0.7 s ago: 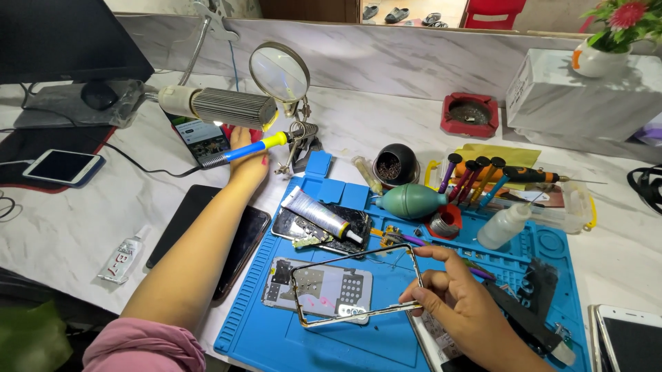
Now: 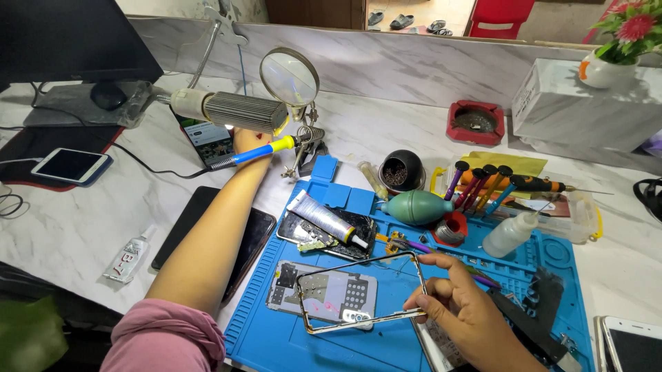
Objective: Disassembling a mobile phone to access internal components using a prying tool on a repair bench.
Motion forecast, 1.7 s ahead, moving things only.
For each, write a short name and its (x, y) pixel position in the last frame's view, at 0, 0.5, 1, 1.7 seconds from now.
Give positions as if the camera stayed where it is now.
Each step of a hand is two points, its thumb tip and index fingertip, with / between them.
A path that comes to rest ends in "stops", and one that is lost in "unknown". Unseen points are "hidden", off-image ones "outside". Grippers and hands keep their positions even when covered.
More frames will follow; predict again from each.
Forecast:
smartphone with glossy blue-purple back: (208, 143) (205, 140) (209, 181) (209, 181)
left hand: (264, 129)/(260, 134) (278, 141)/(268, 139) (284, 149)/(275, 149) (276, 142)/(280, 143)

